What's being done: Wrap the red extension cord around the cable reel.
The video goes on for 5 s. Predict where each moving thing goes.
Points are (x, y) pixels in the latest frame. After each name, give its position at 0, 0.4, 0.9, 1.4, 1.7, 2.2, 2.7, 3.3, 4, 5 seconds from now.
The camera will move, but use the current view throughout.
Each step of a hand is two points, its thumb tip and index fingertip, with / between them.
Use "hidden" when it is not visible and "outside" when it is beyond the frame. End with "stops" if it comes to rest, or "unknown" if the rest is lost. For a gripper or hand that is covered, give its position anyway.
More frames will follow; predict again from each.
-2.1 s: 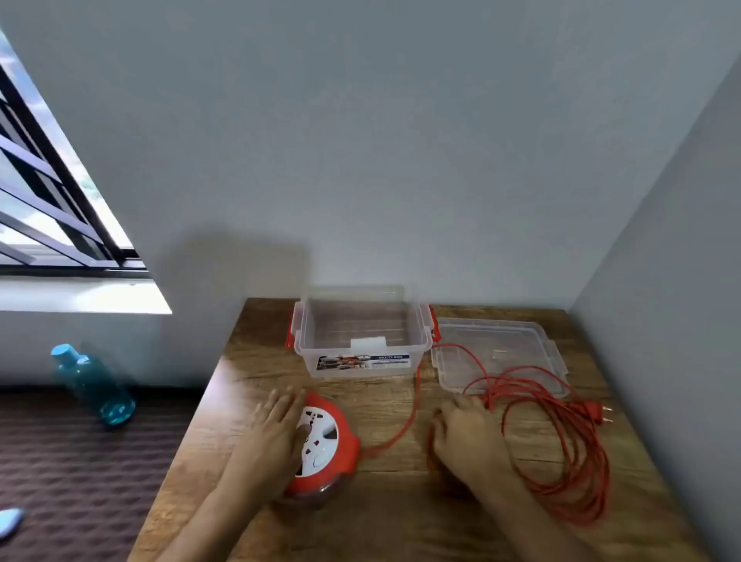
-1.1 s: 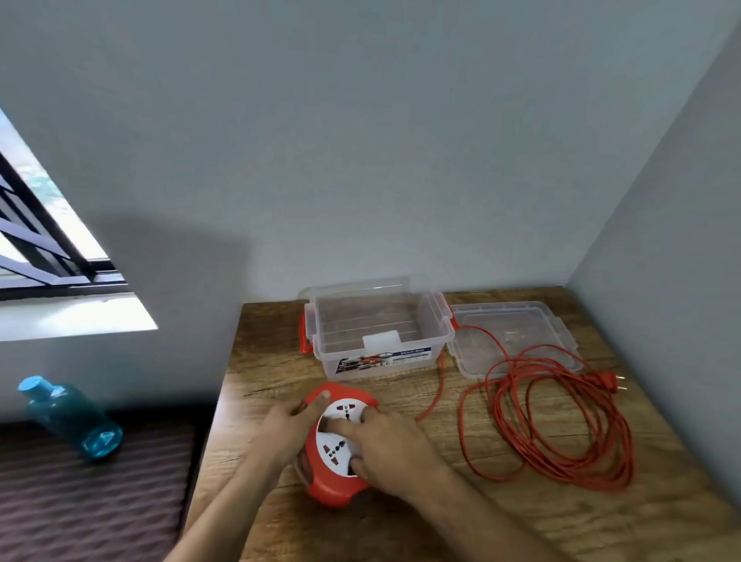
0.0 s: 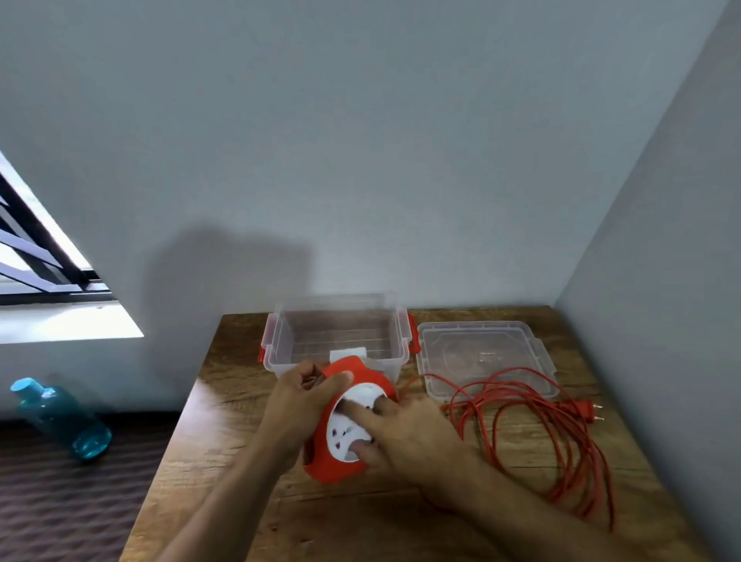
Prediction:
red and white cable reel: (350, 421) (355, 420) (344, 432) (360, 431) (346, 441) (344, 439) (353, 431) (351, 436) (341, 449) (337, 419)
left hand: (348, 373)/(342, 375) (341, 373)/(339, 374) (348, 369)/(340, 377) (349, 385)/(344, 392) (346, 383)/(340, 383) (354, 379)/(344, 384) (337, 379)/(330, 384) (347, 373)/(344, 382) (346, 387)/(338, 402) (330, 361)/(326, 376)
right hand: (351, 445)/(342, 390) (374, 425)/(364, 394) (389, 457)/(333, 446) (361, 420)/(382, 402) (393, 469)/(340, 442) (362, 474)/(328, 427) (374, 448)/(378, 409) (354, 465)/(334, 406) (390, 481)/(343, 462) (376, 453)/(338, 421)

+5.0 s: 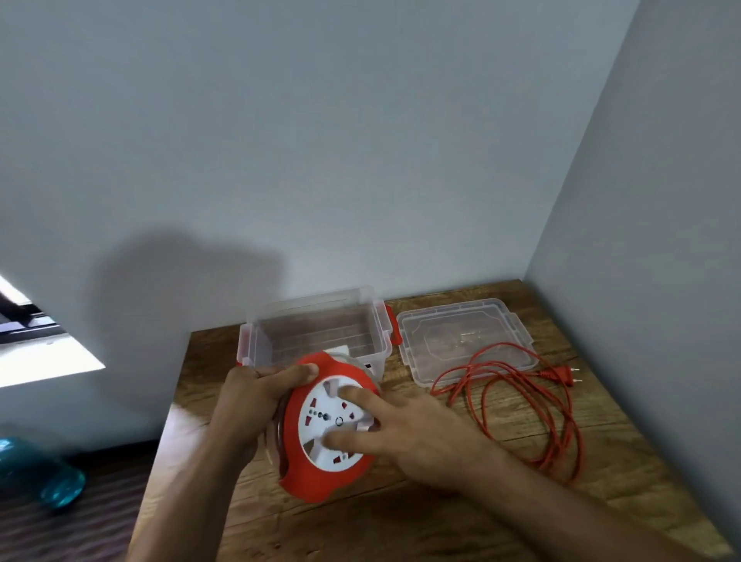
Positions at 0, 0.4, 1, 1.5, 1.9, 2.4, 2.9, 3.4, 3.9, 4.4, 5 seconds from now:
red and white cable reel: (326, 425) (327, 412) (332, 410) (329, 431) (347, 425) (330, 434) (337, 428) (348, 426) (322, 442) (353, 417) (345, 446)
red extension cord with plug: (515, 403) (510, 401) (513, 413) (514, 414) (509, 420) (519, 398) (511, 422) (514, 417) (511, 396) (499, 410) (503, 396)
left hand: (311, 368)/(309, 383) (323, 356)/(319, 369) (307, 359)/(307, 374) (327, 367)/(320, 375) (326, 373)/(318, 375) (318, 372)/(316, 388) (324, 374)/(319, 377) (326, 374)/(320, 383) (333, 377)/(322, 391) (357, 369)/(344, 358) (345, 382)/(339, 394)
right hand: (371, 453)/(328, 427) (341, 448)/(308, 403) (364, 426)/(348, 394) (336, 456)/(309, 407) (344, 421)/(343, 420) (378, 448)/(320, 450) (323, 446)/(338, 385) (371, 428)/(369, 393) (366, 460)/(304, 455) (346, 403)/(356, 403) (386, 470)/(337, 451)

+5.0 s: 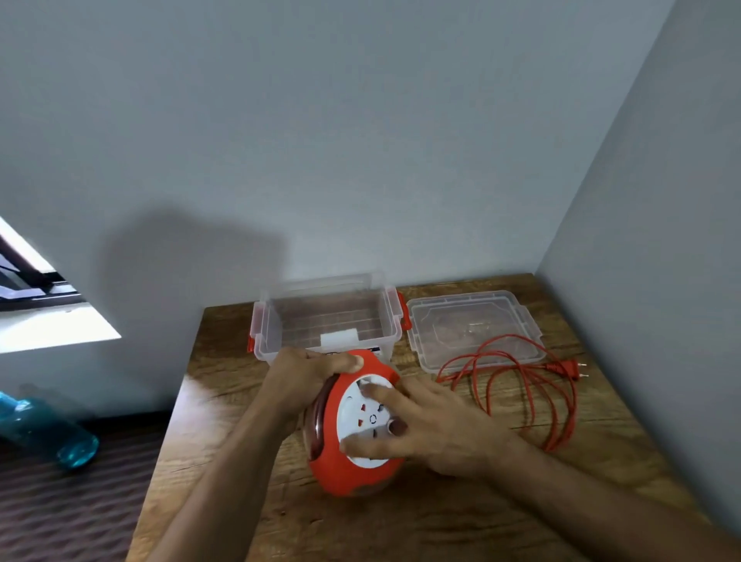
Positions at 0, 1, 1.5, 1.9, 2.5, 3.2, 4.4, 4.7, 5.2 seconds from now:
red and white cable reel: (354, 422) (363, 426) (356, 414) (365, 411) (348, 416) (366, 389) (362, 394) (347, 410) (362, 411)
red extension cord with plug: (513, 382) (513, 392) (519, 395) (506, 400) (516, 393) (523, 394) (526, 401) (520, 390) (504, 402)
left hand: (357, 360)/(350, 372) (361, 368)/(355, 380) (364, 359)/(358, 367) (358, 365)/(350, 357) (356, 356)/(352, 365) (350, 345)/(346, 340) (346, 342)/(345, 349) (348, 348)/(340, 365) (366, 365)/(362, 356)
right hand: (393, 448)/(347, 426) (416, 458)/(373, 439) (367, 441)/(346, 392) (375, 404)/(378, 399) (381, 449)/(341, 419) (394, 417)/(390, 388) (388, 407)/(373, 371) (380, 435)/(330, 414) (358, 392)/(370, 408)

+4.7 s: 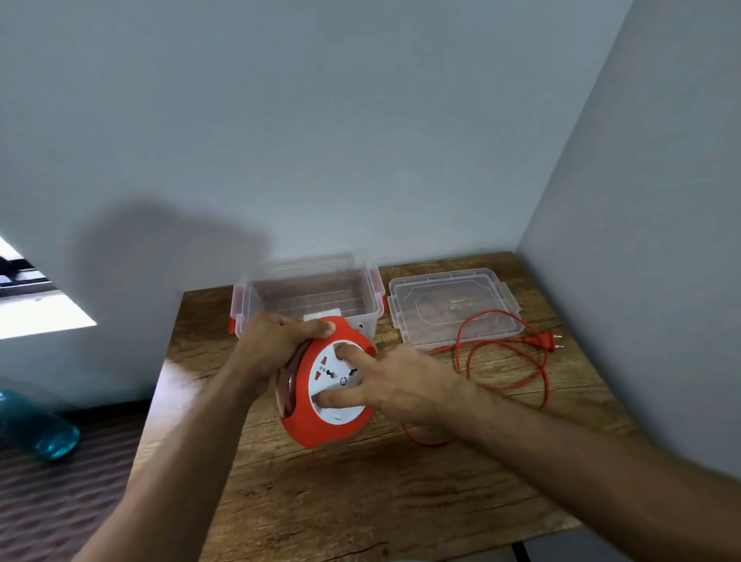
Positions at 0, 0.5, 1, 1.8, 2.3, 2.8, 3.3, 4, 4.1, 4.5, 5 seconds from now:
red and white cable reel: (330, 382) (345, 383) (344, 390) (354, 361) (330, 370) (343, 356) (346, 378) (344, 362) (345, 362) (361, 364) (343, 391)
red extension cord with plug: (498, 357) (482, 369) (487, 357) (488, 371) (496, 352) (483, 359) (468, 368) (476, 357) (475, 358) (472, 347) (485, 345)
left hand: (330, 322)/(323, 339) (348, 337)/(344, 328) (340, 335)/(337, 347) (337, 316)/(335, 316) (328, 314)/(325, 328) (329, 313)/(328, 319) (360, 330)/(351, 335) (336, 316)/(329, 325) (338, 317)/(332, 325) (361, 342)/(351, 327) (348, 341)/(339, 349)
right hand: (364, 405)/(313, 387) (341, 364)/(353, 381) (375, 418)/(333, 398) (347, 335)/(368, 346) (369, 388)/(321, 387) (333, 370)/(350, 320) (348, 354)/(365, 362) (354, 380)/(335, 331) (350, 380)/(334, 330) (372, 338)/(359, 366) (368, 412)/(332, 390)

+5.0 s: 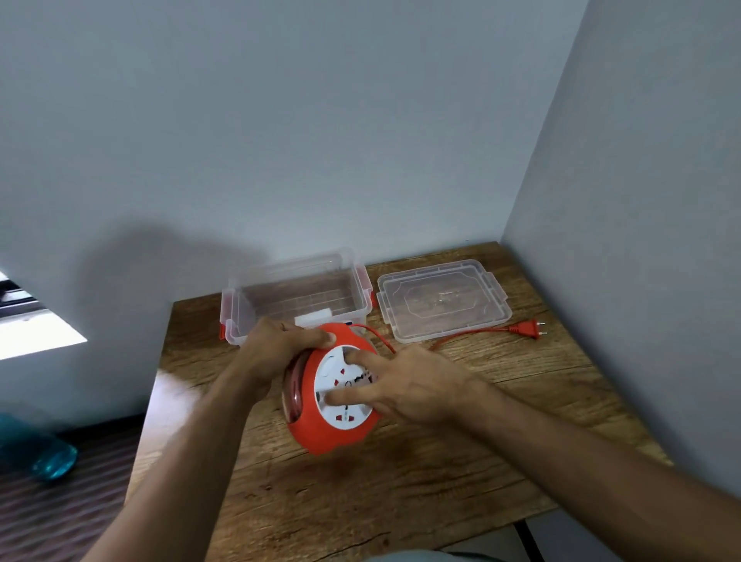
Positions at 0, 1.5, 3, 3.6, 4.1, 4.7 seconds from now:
red and white cable reel: (333, 388) (329, 356) (339, 359) (328, 385) (327, 410) (332, 403)
red extension cord with plug: (469, 333) (480, 339) (429, 360) (418, 396) (409, 426) (407, 434)
left hand: (335, 338)/(328, 348) (324, 311)/(318, 320) (335, 320)/(324, 332) (329, 338)/(324, 340) (342, 358)/(339, 359) (336, 352)/(331, 349)
right hand: (359, 407)/(322, 387) (330, 375)/(315, 326) (330, 363)/(354, 320) (375, 403)/(325, 393) unknown

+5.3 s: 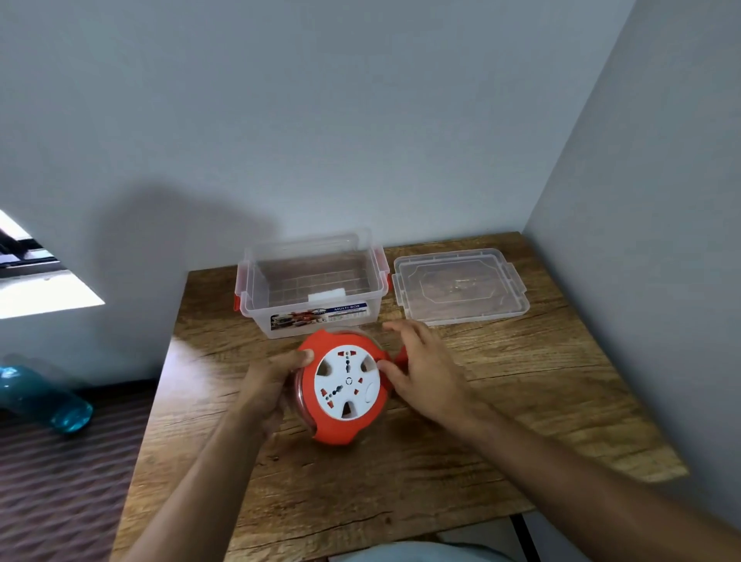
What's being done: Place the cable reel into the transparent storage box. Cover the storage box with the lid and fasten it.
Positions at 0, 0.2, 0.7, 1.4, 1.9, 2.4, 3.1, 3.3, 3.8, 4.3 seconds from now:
red and white cable reel: (344, 384) (339, 379) (306, 268) (314, 285) (314, 284) (322, 286) stops
red extension cord with plug: (402, 356) (402, 333) (372, 218) hidden hidden (367, 268) (367, 268) (367, 268) hidden hidden
transparent plastic box lid: (460, 286) (460, 286) (460, 286) (460, 286) (460, 286) (460, 286) (468, 267) (426, 215) (326, 235) (328, 277)
left hand: (319, 357)/(317, 355) (302, 357)/(314, 354) (249, 249)/(267, 245) (281, 258)/(282, 241) (289, 278)/(281, 245) (296, 291)/(298, 281) (316, 296)/(320, 298) (324, 296)/(328, 298) (251, 268)/(246, 260) (262, 293)/(255, 293)
right hand: (374, 361)/(385, 318) (385, 352)/(418, 322) (337, 255)/(364, 210) (329, 275)/(343, 253) (328, 251)/(341, 240) (397, 276)/(401, 262) (419, 269)/(425, 262) (408, 232)/(416, 225) (400, 216)/(399, 210) (393, 268)/(398, 283)

